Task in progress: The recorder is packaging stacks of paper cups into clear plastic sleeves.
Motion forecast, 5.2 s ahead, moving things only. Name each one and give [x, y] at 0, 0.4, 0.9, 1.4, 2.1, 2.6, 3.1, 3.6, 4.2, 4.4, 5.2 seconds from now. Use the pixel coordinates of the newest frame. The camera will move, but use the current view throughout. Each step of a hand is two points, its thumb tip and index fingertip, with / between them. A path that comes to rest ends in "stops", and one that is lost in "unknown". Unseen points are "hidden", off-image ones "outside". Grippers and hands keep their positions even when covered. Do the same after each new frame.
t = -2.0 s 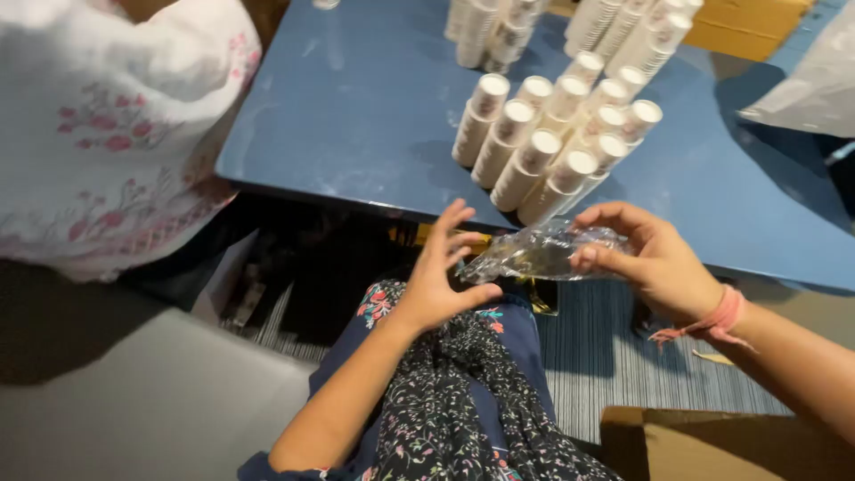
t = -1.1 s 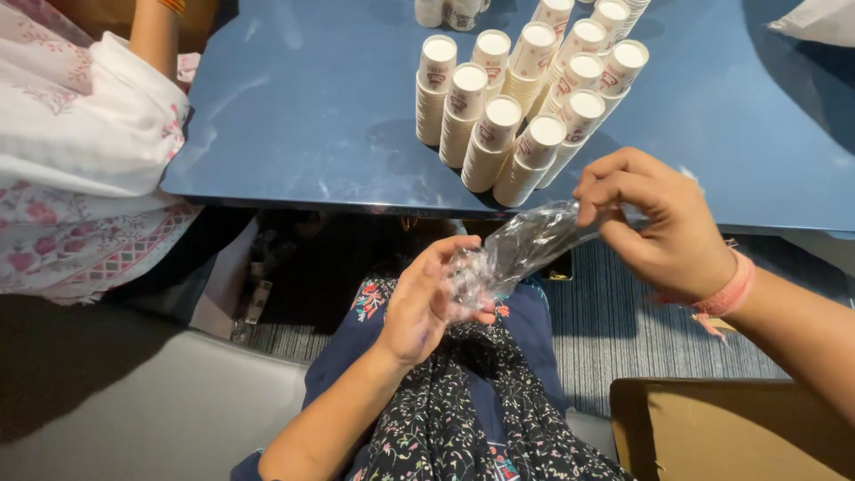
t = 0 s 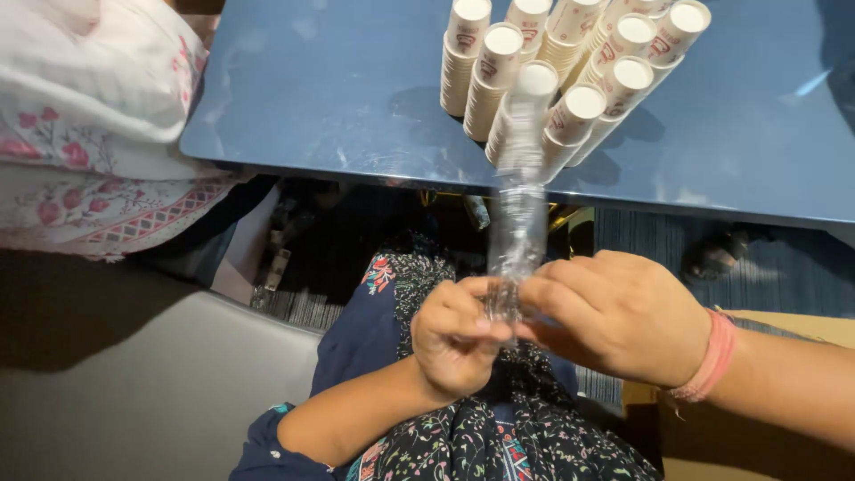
clear plastic sleeve: [518, 214] [441, 227] [456, 240] [378, 204] [380, 196] [431, 199] [460, 194] [457, 182] [482, 184] [503, 196] [514, 209]
stack of white paper cups: [564, 134] [564, 134] [564, 134] [564, 134] [564, 134] [618, 161] [632, 184] [609, 264] [583, 255] [569, 262] [594, 267]
left hand: [497, 328]/[471, 313] [543, 356]/[520, 351] [490, 305]/[463, 172] [432, 211]/[429, 195] [421, 198]/[418, 190] [454, 200]/[459, 195] [473, 192]/[484, 191] [487, 200]/[496, 192] [547, 272]/[538, 243] [553, 297]/[546, 270] [551, 289]/[546, 243]
right hand: [524, 336]/[519, 295] [551, 311]/[548, 279] [575, 275]/[566, 264] [444, 228]/[453, 214] [480, 286]/[457, 244] [547, 200]/[625, 179] [559, 210]/[611, 190] [539, 328]/[555, 280] [509, 321]/[556, 290] [512, 320]/[559, 291] [513, 317]/[578, 304]

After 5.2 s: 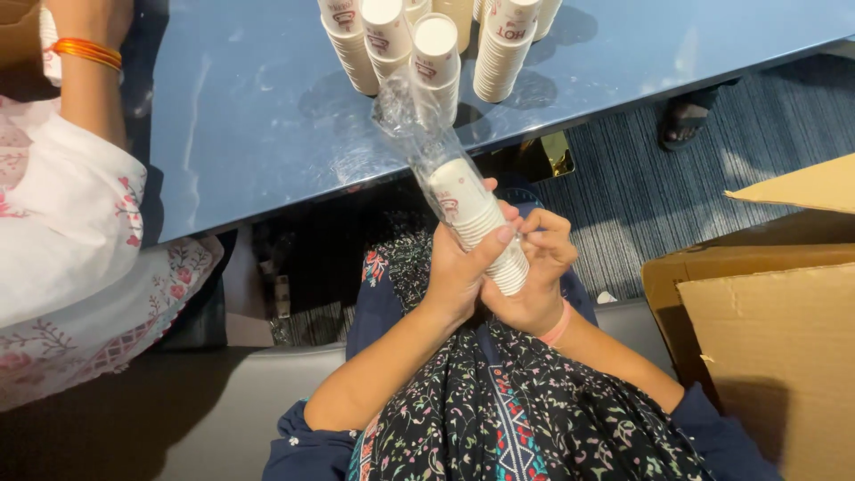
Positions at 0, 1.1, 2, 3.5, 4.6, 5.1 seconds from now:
clear plastic sleeve: [441, 163] [446, 163] [438, 168] [410, 183] [424, 187] [401, 225]
stack of white paper cups: [478, 224] [465, 220] [436, 224] [397, 214] [424, 207] [399, 243]
left hand: [508, 231]/[491, 183] [461, 238]/[480, 204] [423, 228]/[451, 210] [434, 261]/[412, 247] [479, 282]/[438, 265] [472, 291]/[479, 279]
right hand: [483, 273]/[540, 236] [481, 252]/[503, 231] [471, 276]/[466, 263] [451, 264]/[454, 255] [456, 239]/[477, 235] [461, 265]/[481, 243]

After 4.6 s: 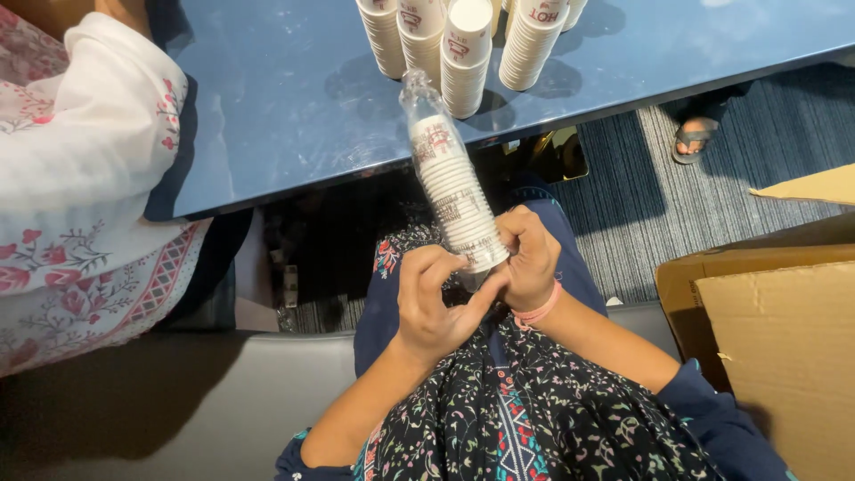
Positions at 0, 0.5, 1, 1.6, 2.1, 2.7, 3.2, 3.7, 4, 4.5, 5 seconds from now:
clear plastic sleeve: [449, 180] [423, 217] [483, 187] [515, 175] [516, 177] [514, 195] [514, 195] [492, 185] [488, 192] [520, 202] [532, 200]
stack of white paper cups: [457, 194] [434, 226] [486, 197] [515, 177] [518, 181] [514, 188] [512, 183] [492, 189] [488, 195] [520, 206] [532, 205]
left hand: [499, 278]/[461, 258] [491, 286]/[502, 273] [523, 304]/[536, 287] [499, 264]/[495, 256] [544, 298]/[546, 289] [554, 309]/[558, 299] [519, 260]/[486, 200] [475, 242]/[497, 215] [500, 261]/[509, 220] [528, 286]/[531, 238] [524, 272]/[539, 264]
right hand: [476, 235]/[498, 232] [481, 260]/[503, 239] [489, 235]/[525, 247] [513, 221]/[542, 244] [530, 220]/[556, 245] [527, 215]/[564, 240] [535, 239]/[566, 248] [486, 266]/[498, 238] [513, 253]/[527, 236] [512, 274]/[541, 263] [533, 242]/[517, 180]

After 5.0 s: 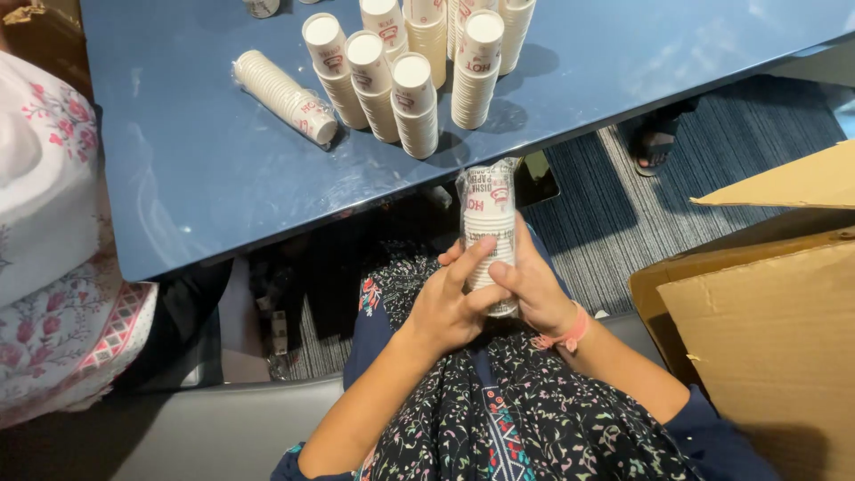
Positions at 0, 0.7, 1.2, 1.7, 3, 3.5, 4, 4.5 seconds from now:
clear plastic sleeve: [489, 230] [643, 43] [634, 33] stops
stack of white paper cups: [489, 234] [642, 45] [634, 33] stops
clear plastic sleeve: hidden hidden hidden hidden [560, 261] [596, 227] [541, 268] [547, 297]
left hand: [495, 295]/[505, 287] [456, 281]/[430, 236] [448, 262]/[419, 218] [438, 272]/[420, 231] [486, 272]/[468, 269] [474, 273]/[478, 268] [540, 305]/[525, 302] [564, 349]/[510, 231]
right hand: [494, 269]/[477, 209] [586, 85]/[671, 49] outside outside [652, 236]/[646, 215] [741, 180]/[759, 169] [576, 306]/[573, 217] [561, 282]/[571, 267]

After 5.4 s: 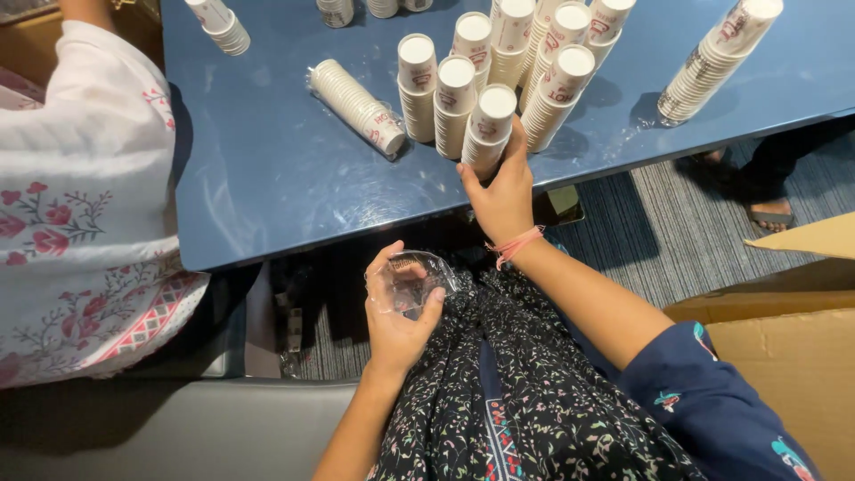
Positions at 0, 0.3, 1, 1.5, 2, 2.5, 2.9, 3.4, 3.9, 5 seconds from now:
stack of white paper cups: [488, 131] [474, 152] [487, 228] [498, 238] [513, 249] [521, 251] [567, 221] [548, 267] [570, 255] [497, 222]
clear plastic sleeve: [412, 283] [411, 266] [439, 274] [471, 286] [492, 326] [500, 331] [512, 317] [560, 371] [604, 259] [509, 194]
left hand: [439, 290]/[400, 243] [430, 275]/[389, 228] [462, 283]/[444, 230] [494, 289]/[461, 206] [529, 319]/[505, 216] [458, 236]/[491, 196] [484, 261]/[501, 237] [536, 266]/[535, 261] [563, 258]/[554, 224] [550, 224]/[522, 168]
right hand: [461, 166]/[513, 111] [465, 177]/[485, 132] [499, 214]/[458, 231] [499, 259]/[475, 253] [534, 261]/[563, 241] [511, 316]/[522, 261] [549, 275]/[590, 225] [595, 279]/[583, 237] [591, 256]/[569, 242] [526, 307]/[548, 254]

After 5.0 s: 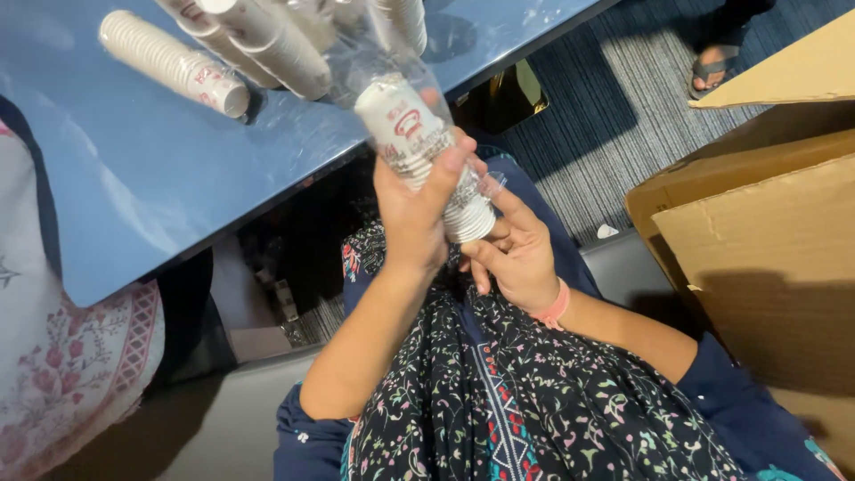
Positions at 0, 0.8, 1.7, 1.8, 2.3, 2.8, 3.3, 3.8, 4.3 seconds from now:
stack of white paper cups: [427, 158] [499, 144] [441, 156] [435, 164] [444, 135] [493, 158] [504, 148] [462, 171] [483, 171]
clear plastic sleeve: [412, 127] [492, 121] [438, 153] [435, 164] [446, 138] [495, 154] [506, 155] [464, 166] [486, 165]
left hand: [448, 156]/[416, 92] [544, 230]/[528, 194] [493, 198]/[499, 188] [506, 206]/[509, 192] [470, 210]/[480, 198] [481, 242]/[483, 229] [473, 248]/[476, 203] [462, 238]/[436, 166] [468, 216]/[429, 176]
right hand: [472, 244]/[482, 180] [518, 195]/[538, 172] [495, 191]/[512, 210] [495, 186]/[516, 202] [489, 215]/[508, 214] [475, 232]/[478, 189] [498, 193]/[518, 164] [457, 252]/[462, 196] [476, 227]/[522, 124]

